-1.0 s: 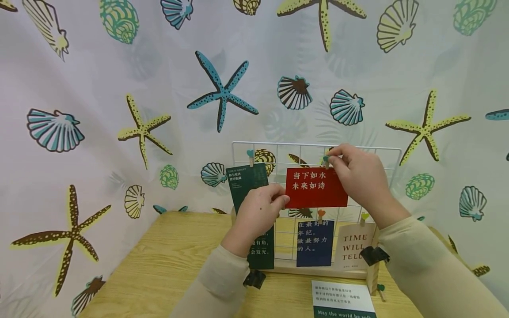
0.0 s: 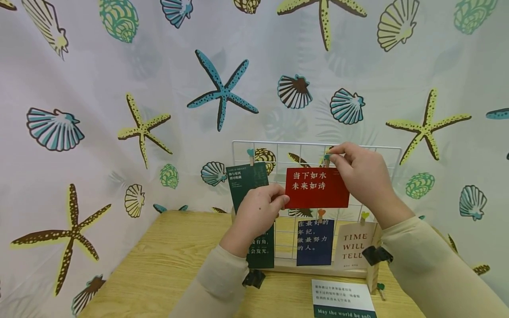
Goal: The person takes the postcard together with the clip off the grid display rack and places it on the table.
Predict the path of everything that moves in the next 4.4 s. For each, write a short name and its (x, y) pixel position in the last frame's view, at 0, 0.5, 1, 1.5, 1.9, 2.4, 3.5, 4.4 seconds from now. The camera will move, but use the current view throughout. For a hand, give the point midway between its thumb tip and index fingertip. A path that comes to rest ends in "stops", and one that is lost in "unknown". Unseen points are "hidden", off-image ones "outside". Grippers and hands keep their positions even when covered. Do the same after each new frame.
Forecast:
red postcard: (317, 188) (318, 189) (318, 193) (318, 200) (317, 204) (318, 211) (323, 223) (328, 236)
wooden clip with teal heart: (328, 160) (329, 161) (333, 163) (339, 169) (345, 176) (355, 184) (376, 198) (392, 216)
left hand: (273, 195) (273, 197) (273, 200) (272, 207) (272, 211) (271, 219) (275, 230) (280, 238)
right hand: (310, 155) (311, 156) (314, 159) (319, 166) (324, 172) (333, 179) (351, 191) (367, 205)

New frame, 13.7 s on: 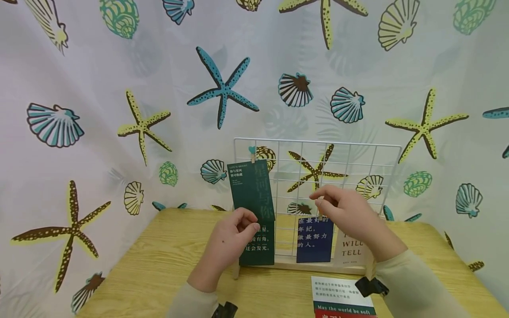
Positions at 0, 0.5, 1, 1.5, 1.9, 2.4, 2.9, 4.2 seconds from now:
dark green postcard with small white text: (252, 192) (252, 192) (252, 192) (252, 191) (248, 191) (237, 190) stops
left hand: (245, 217) (231, 208) (222, 195) (224, 189) (220, 189) (211, 185) stops
right hand: (294, 195) (278, 188) (262, 172) (247, 161) (239, 156) (233, 154) stops

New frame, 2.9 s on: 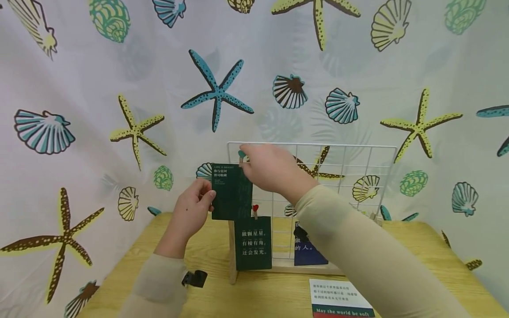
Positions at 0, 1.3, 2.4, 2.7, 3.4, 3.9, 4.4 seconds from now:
dark green postcard with small white text: (232, 192) (231, 192) (233, 196) (235, 199) (245, 216) (254, 223) (263, 232)
wooden clip with teal heart: (242, 157) (240, 160) (245, 159) (250, 165) (276, 185) (301, 198) (322, 209)
left hand: (205, 189) (204, 189) (206, 192) (207, 196) (215, 210) (223, 218) (229, 225)
right hand: (229, 158) (229, 158) (234, 155) (238, 161) (261, 178) (283, 190) (302, 199)

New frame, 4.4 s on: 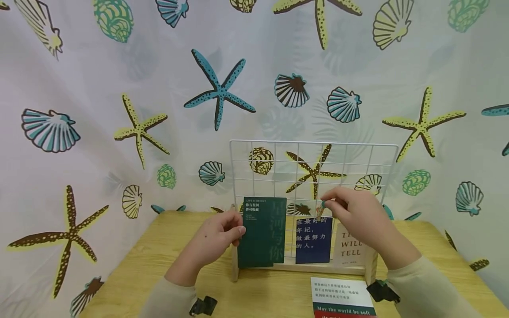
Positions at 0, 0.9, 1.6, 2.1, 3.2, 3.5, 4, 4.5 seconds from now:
dark green postcard with small white text: (264, 230) (275, 244) (280, 253) (283, 261) (285, 279) (287, 285) (292, 293) (294, 299)
wooden clip with teal heart: (323, 208) (349, 225) (364, 236) (373, 241) (388, 256) (391, 263) (398, 274) (398, 283)
left hand: (231, 223) (243, 233) (247, 239) (251, 246) (254, 261) (257, 266) (260, 277) (259, 284)
right hand: (303, 198) (328, 213) (339, 222) (347, 228) (361, 243) (364, 248) (369, 258) (368, 264)

